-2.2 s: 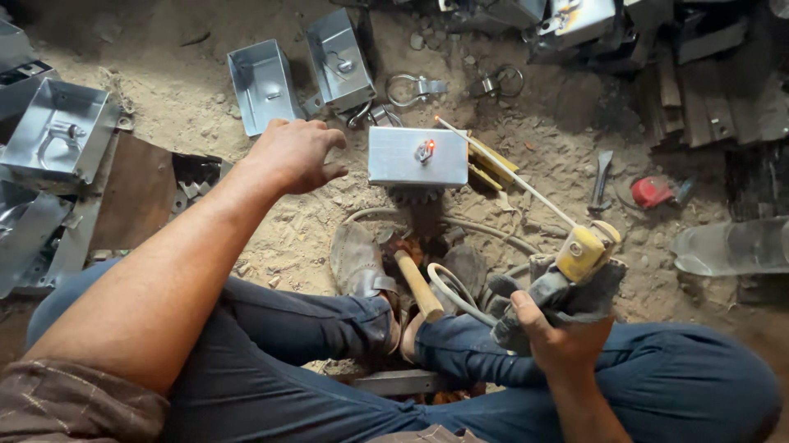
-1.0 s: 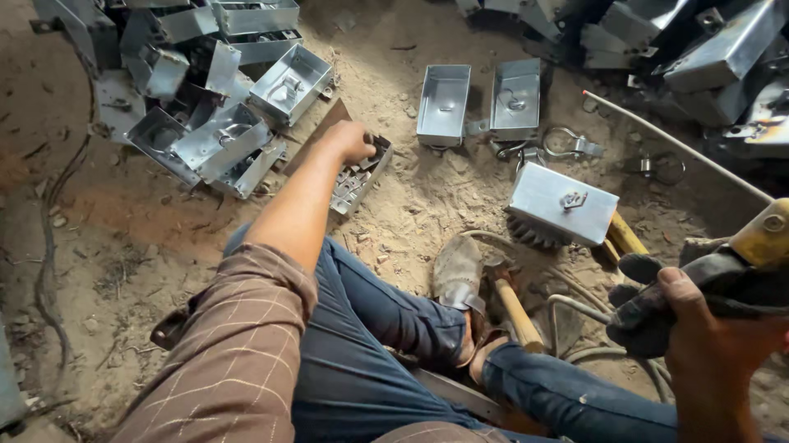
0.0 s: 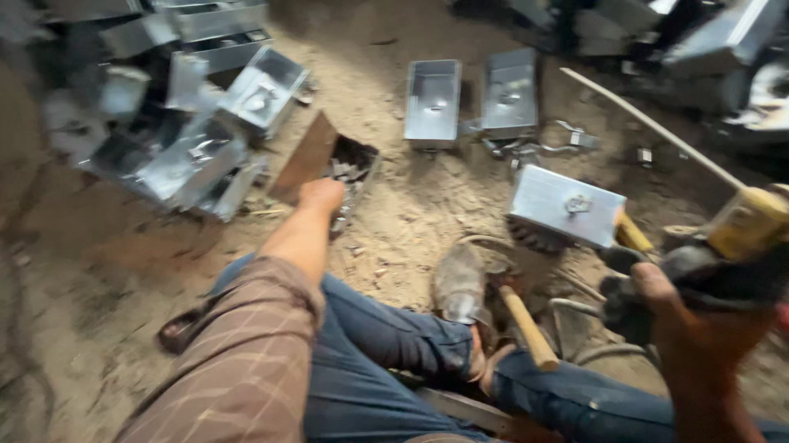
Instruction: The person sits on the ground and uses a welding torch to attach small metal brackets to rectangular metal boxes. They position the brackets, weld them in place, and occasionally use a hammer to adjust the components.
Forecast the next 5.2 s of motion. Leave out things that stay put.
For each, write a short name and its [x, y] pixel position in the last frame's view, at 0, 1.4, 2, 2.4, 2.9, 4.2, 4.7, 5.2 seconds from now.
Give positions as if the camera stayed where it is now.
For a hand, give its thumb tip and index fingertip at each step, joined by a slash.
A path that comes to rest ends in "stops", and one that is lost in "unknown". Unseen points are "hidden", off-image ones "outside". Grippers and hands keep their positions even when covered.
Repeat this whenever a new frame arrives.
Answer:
yellow welding electrode holder with rod and glove-wrapped grip: [740, 231] [745, 272] [738, 269] [736, 269] [733, 268] outside outside outside
small flat metal bracket with hole: hidden hidden hidden hidden [343, 170] [492, 197] [491, 207] [498, 210]
left hand: [334, 200]/[334, 199] [315, 178]/[314, 173] [318, 180]/[317, 174] [323, 179]/[324, 173] [340, 173]/[342, 167] [485, 199]/[490, 200] [486, 211]/[490, 214] [489, 214]/[499, 214]
right hand: [646, 274]/[690, 259] [649, 293]/[690, 280] [645, 294]/[681, 280] [643, 294]/[679, 279] [642, 295]/[675, 281] outside [760, 289]/outside [744, 280]/outside

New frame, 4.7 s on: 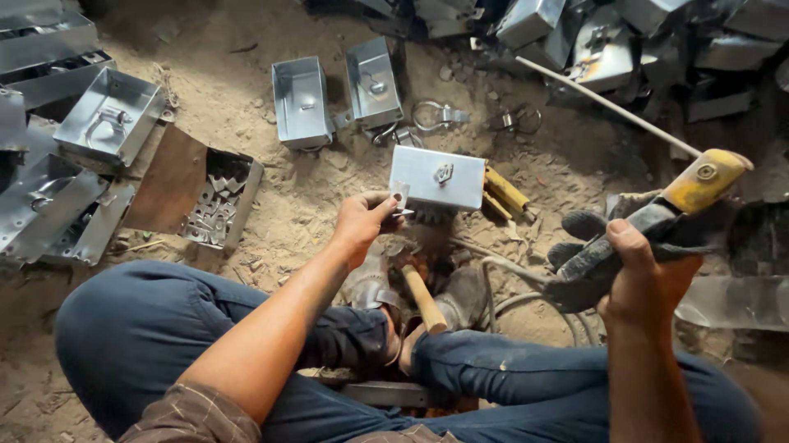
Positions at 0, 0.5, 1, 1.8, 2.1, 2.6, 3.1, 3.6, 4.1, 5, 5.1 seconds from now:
yellow welding electrode holder with rod and glove-wrapped grip: [690, 191] [669, 186] [663, 188] [649, 190] stops
small flat metal bracket with hole: [398, 196] [405, 198] [408, 200] [408, 196] [404, 199] [402, 197] [403, 197] [408, 203] [409, 203] [407, 211] [407, 213]
left hand: [394, 201]/[400, 202] [397, 203]/[407, 201] [404, 208]/[406, 197] [405, 209]/[407, 199] [403, 211]/[404, 211] [396, 202]/[399, 205] [396, 204]/[399, 206] [401, 210]/[403, 213] [401, 209]/[403, 212] [394, 210]/[400, 215] [394, 213]/[399, 218]
right hand: [617, 229]/[654, 205] [604, 225]/[644, 198] [596, 227]/[635, 199] [584, 228]/[623, 199] [582, 224]/[618, 199] [578, 227]/[612, 203] [579, 231]/[617, 205] [578, 231]/[617, 209] [578, 232]/[612, 210] [578, 231]/[617, 208] [576, 230]/[608, 208]

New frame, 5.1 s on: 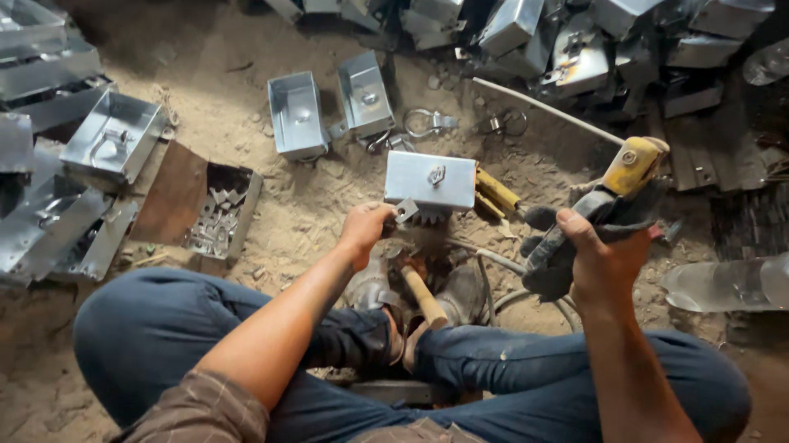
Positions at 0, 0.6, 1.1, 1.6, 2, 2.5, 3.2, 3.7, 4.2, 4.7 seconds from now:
yellow welding electrode holder with rod and glove-wrapped grip: [626, 175] [632, 199] [563, 249] [526, 261] [513, 261] [509, 262] [517, 262] [509, 261] stops
right hand: [566, 214]/[594, 193] [566, 240]/[600, 211] [513, 298]/[531, 281] [485, 304]/[503, 294] [474, 304]/[496, 289] [471, 305]/[494, 289] [474, 299]/[495, 285] [473, 304]/[492, 288] [473, 301]/[491, 287] [474, 299]/[504, 275]

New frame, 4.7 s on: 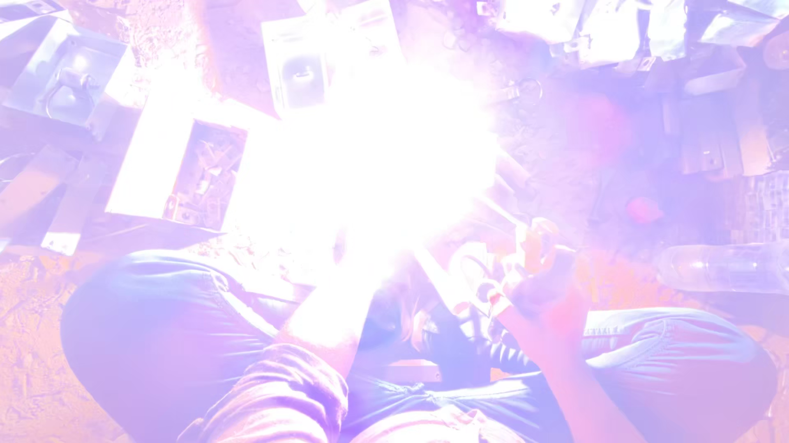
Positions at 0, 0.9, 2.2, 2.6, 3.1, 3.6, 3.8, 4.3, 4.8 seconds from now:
yellow welding electrode holder with rod and glove-wrapped grip: [539, 250] [532, 250] [534, 249] [536, 249] [567, 256] [541, 252] [544, 253] [545, 249] [533, 251]
left hand: [415, 182]/[416, 190] [414, 181]/[413, 191] [413, 180]/[414, 191] [412, 173]/[413, 183] [412, 179]/[412, 189] [413, 178]/[413, 186] [412, 178]/[412, 188] [392, 158]/[394, 181] [385, 85]/[394, 105]
right hand: [499, 289]/[530, 264] [493, 293]/[515, 281] [492, 290]/[514, 272] [495, 292]/[516, 254] [513, 283]/[540, 266] [497, 294]/[518, 275] [500, 297]/[521, 281] [502, 290]/[527, 275] [493, 291]/[521, 277]

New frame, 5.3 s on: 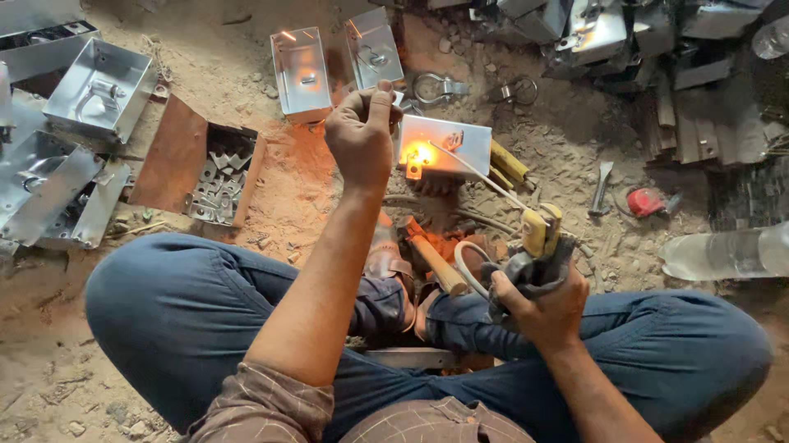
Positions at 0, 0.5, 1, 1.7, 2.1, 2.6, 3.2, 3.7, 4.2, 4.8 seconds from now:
yellow welding electrode holder with rod and glove-wrapped grip: [540, 237] [526, 237] [525, 236] [532, 233] [552, 234] [529, 234] [504, 246] [502, 245] [497, 244] [493, 243]
small flat metal bracket with hole: [397, 98] [401, 98] [402, 96] [400, 100] [399, 102] [378, 116] [368, 109] [360, 103] stops
left hand: [383, 83]/[391, 101] [387, 80]/[396, 96] [389, 84]/[395, 95] [389, 82]/[395, 97] [385, 83]/[395, 102] [370, 117]/[374, 109] [370, 119]/[369, 96] [367, 116]/[345, 72] [363, 110]/[346, 76] [365, 101]/[349, 80]
right hand: [497, 275]/[524, 254] [489, 276]/[519, 260] [489, 278]/[509, 259] [497, 275]/[526, 237] [504, 269]/[533, 243] [487, 273]/[518, 247] [476, 281]/[501, 250] [477, 279]/[501, 243] [475, 280]/[499, 243] [471, 280]/[497, 235]

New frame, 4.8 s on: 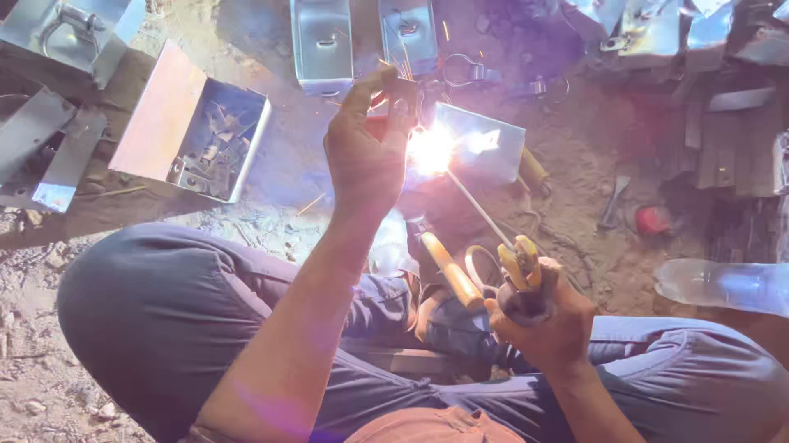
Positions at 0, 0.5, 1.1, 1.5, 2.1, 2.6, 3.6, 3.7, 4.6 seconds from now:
yellow welding electrode holder with rod and glove-wrapped grip: [520, 269] [549, 268] [542, 262] [542, 263] [552, 263] [569, 258] [601, 268] [611, 270] [645, 309]
small flat metal bracket with hole: [402, 101] [402, 103] [401, 103] [402, 107] [403, 113] [411, 123] [450, 145] [444, 156] [469, 150]
left hand: [408, 99]/[393, 73] [401, 120]/[386, 71] [402, 118]/[382, 69] [399, 117]/[383, 72] [403, 118]/[383, 75] [420, 140]/[394, 87] [434, 154]/[435, 139] [429, 157]/[432, 145] [471, 137]/[468, 135]
right hand: [491, 305]/[526, 261] [501, 298]/[535, 270] [499, 296]/[539, 270] [498, 298]/[536, 274] [504, 295]/[544, 271] [518, 291]/[548, 272] [537, 299]/[560, 291] [545, 299]/[569, 291] [571, 323]/[602, 315]

